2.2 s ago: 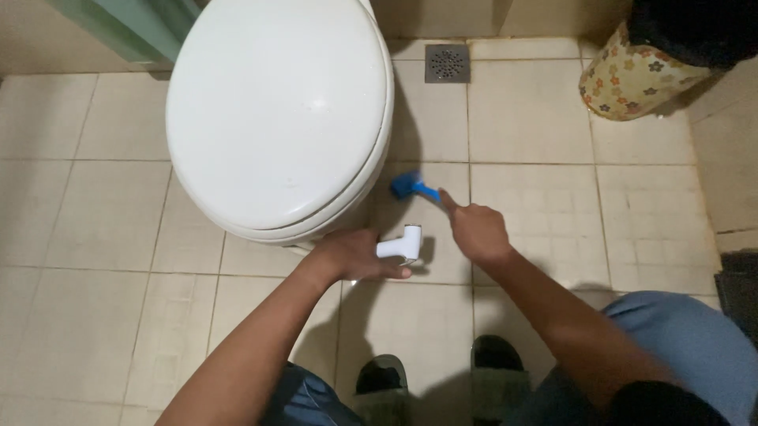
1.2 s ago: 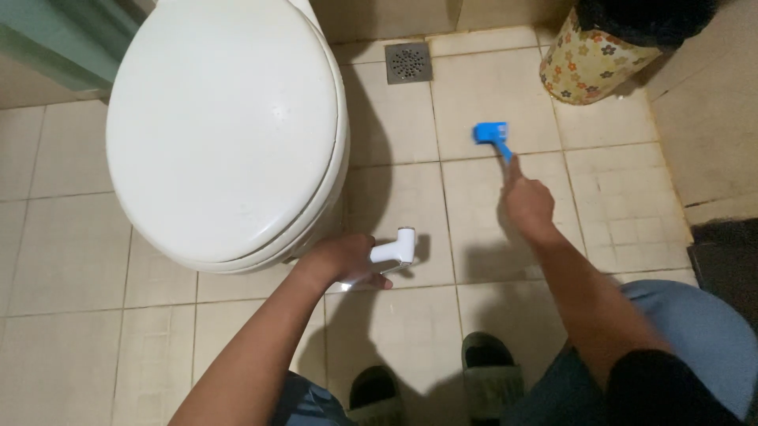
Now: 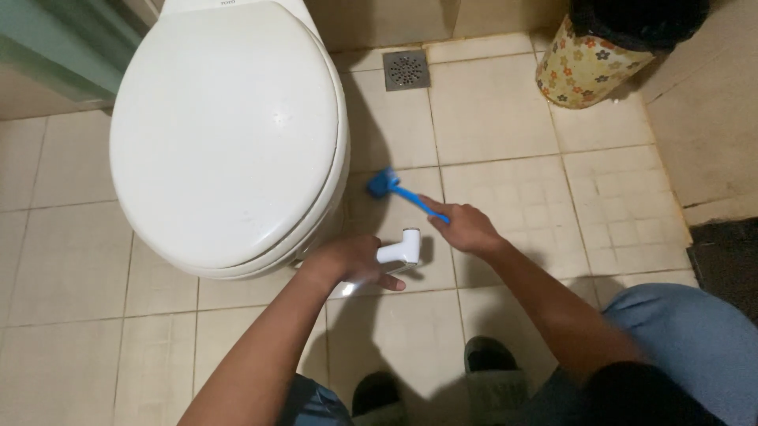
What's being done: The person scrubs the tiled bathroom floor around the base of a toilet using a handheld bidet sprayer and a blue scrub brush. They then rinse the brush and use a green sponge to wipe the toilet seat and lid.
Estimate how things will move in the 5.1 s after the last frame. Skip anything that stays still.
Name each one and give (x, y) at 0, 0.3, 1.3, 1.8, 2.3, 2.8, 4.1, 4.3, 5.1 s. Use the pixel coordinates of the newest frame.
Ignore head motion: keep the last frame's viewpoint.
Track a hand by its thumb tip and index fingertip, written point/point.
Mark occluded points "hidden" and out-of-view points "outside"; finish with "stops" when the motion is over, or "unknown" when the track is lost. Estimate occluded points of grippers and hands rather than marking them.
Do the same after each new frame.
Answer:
blue scrub brush: (410, 196) (472, 164) (509, 149) (605, 182) (634, 224) (641, 205) (705, 255) (708, 255) (602, 235)
white handheld bidet sprayer: (399, 251) (398, 250) (420, 241) (440, 267) (437, 359) (422, 329) (420, 416) (438, 395) (442, 362)
left hand: (400, 293)/(381, 260) (400, 294)/(374, 263) (404, 269)/(392, 239) (418, 284)/(421, 267) (416, 388)/(424, 352) (410, 357)/(416, 315) (400, 418)/(399, 393) (417, 403)/(417, 382) (428, 379)/(436, 343)
right hand: (433, 214)/(426, 192) (486, 189)/(487, 169) (528, 172)/(520, 146) (624, 214)/(623, 180) (647, 267)/(655, 236) (649, 234)/(655, 214) (704, 286)/(716, 264) (705, 288)/(719, 266) (609, 276)/(619, 247)

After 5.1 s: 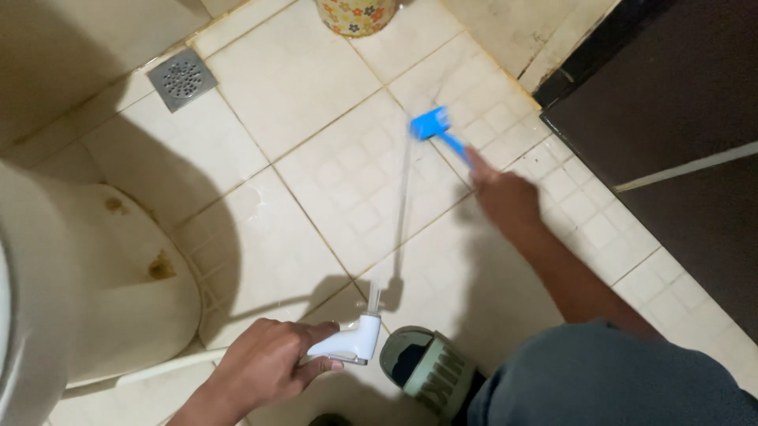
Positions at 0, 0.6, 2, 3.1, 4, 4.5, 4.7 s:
blue scrub brush: (452, 142) (444, 133) (536, 140) (501, 108) (487, 96) (471, 87) (458, 71)
white handheld bidet sprayer: (349, 343) (346, 342) (364, 394) (347, 335) (351, 329) (351, 323) (347, 318)
left hand: (340, 368)/(340, 327) (337, 369)/(336, 330) (342, 401)/(350, 374) (334, 373)/(325, 333) (341, 366)/(331, 323) (342, 361)/(326, 325) (342, 353)/(326, 312)
right hand: (475, 175)/(470, 145) (460, 166)/(457, 137) (549, 169)/(547, 144) (521, 127)/(534, 136) (516, 122)/(526, 117) (495, 113)/(507, 108) (477, 97)/(489, 89)

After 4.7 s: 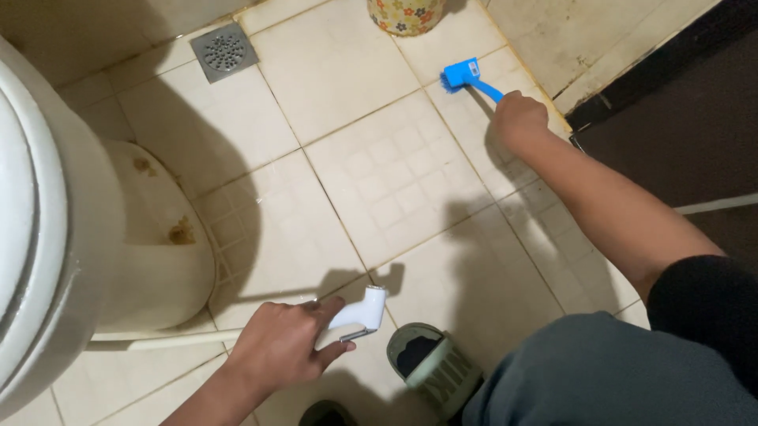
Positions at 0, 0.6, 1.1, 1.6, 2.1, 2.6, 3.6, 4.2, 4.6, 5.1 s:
blue scrub brush: (488, 90) (505, 143) (473, 101) (507, 141) (497, 76) (494, 102) (513, 107) (532, 89) (541, 61) (526, 26)
right hand: (503, 118)/(516, 111) (538, 166)/(544, 151) (493, 130)/(505, 119) (547, 174)/(556, 157) (514, 106)/(530, 95) (505, 129)/(524, 123) (539, 124)/(559, 130) (545, 109)/(564, 115) (561, 87)/(577, 87) (542, 45)/(559, 47)

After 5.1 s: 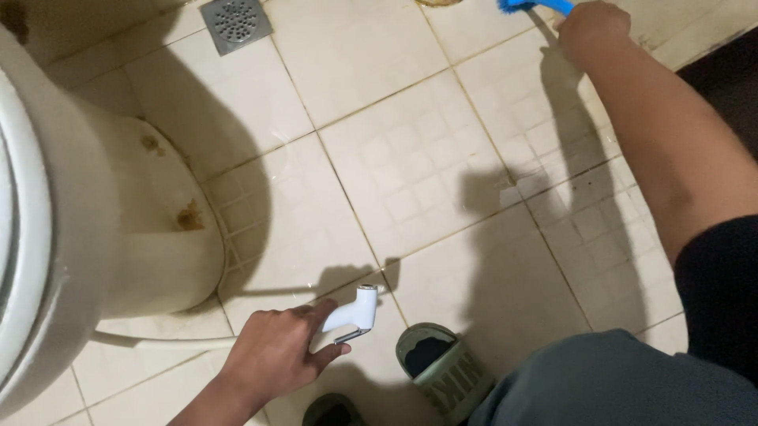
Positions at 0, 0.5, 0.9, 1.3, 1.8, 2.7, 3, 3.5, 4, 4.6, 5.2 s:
blue scrub brush: (552, 4) (533, 74) (521, 21) (414, 106) (501, 40) (421, 68) (332, 163) (345, 124) (345, 120) (350, 126) (381, 104)
white handheld bidet sprayer: (352, 314) (352, 312) (349, 312) (344, 308) (345, 308) (321, 294) (310, 294) (302, 299) (304, 291) stops
left hand: (347, 350)/(334, 310) (349, 351)/(336, 300) (343, 350)/(332, 300) (340, 346)/(326, 300) (339, 345)/(325, 301) (319, 332)/(296, 300) (305, 332)/(280, 309) (298, 341)/(283, 303) (302, 329)/(283, 294) stops
right hand: (568, 27)/(587, 30) (560, 104)/(578, 94) (535, 63)/(549, 50) (451, 127)/(454, 120) (525, 68)/(541, 45) (451, 90)/(459, 61) (353, 199)/(372, 179) (374, 147)/(389, 147) (364, 135)/(385, 146) (367, 135)/(398, 150) (401, 116)/(427, 125)

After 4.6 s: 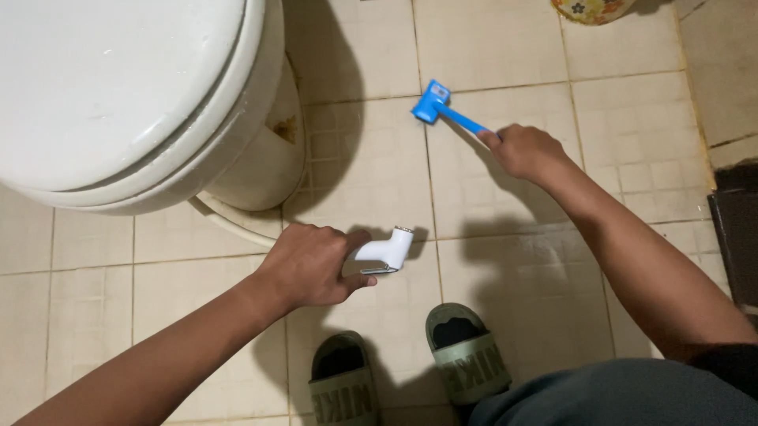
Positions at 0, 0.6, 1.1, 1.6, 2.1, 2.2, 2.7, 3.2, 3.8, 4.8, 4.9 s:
blue scrub brush: (463, 121) (497, 111) (485, 105) (552, 97) (528, 76) (503, 86) (543, 87) (500, 107) (504, 97) (482, 115) (461, 119)
white handheld bidet sprayer: (383, 251) (383, 250) (392, 253) (387, 255) (390, 258) (389, 258) (388, 256) (396, 252) stops
left hand: (372, 285)/(363, 247) (371, 286)/(361, 247) (380, 286)/(371, 246) (377, 288)/(368, 248) (379, 294)/(369, 255) (377, 293)/(371, 254) (377, 291)/(368, 251) (388, 286)/(386, 239) (386, 289)/(379, 248) (388, 290)/(383, 242) (389, 288)/(382, 243)
right hand: (478, 134)/(498, 159) (513, 128)/(533, 146) (496, 118)/(519, 141) (574, 102)/(615, 129) (549, 82)/(555, 82) (517, 89)/(538, 101) (552, 80)/(579, 99) (503, 128)/(514, 128) (507, 102)/(530, 112) (484, 121)/(507, 126) (468, 127)/(493, 135)

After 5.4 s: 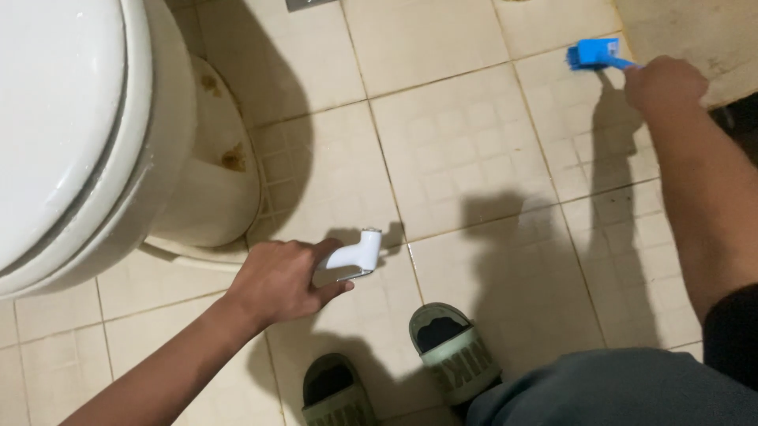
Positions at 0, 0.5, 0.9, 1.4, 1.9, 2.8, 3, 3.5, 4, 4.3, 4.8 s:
blue scrub brush: (619, 63) (382, 145) (478, 78) (538, 120) (468, 140) (450, 144) (450, 143) (457, 140) (499, 121) (515, 121) (519, 124)
white handheld bidet sprayer: (354, 254) (356, 249) (343, 264) (351, 264) (345, 282) (354, 271) (354, 268) (355, 256) (355, 276) (354, 281) (358, 283)
left hand: (350, 290)/(339, 248) (349, 280)/(344, 235) (336, 296)/(320, 268) (343, 291)/(332, 270) (334, 310)/(323, 285) (348, 296)/(334, 276) (347, 293)/(334, 270) (346, 279)/(325, 263) (348, 302)/(337, 275) (345, 306)/(330, 281) (348, 305)/(332, 280)
right hand: (622, 66)/(657, 73) (387, 154)/(416, 155) (483, 88)/(515, 96) (545, 136)/(561, 159) (480, 167)/(476, 151) (482, 162)/(477, 180) (483, 159)/(477, 179) (491, 157)/(482, 179) (519, 144)/(507, 161) (527, 147)/(519, 161) (528, 149)/(522, 162)

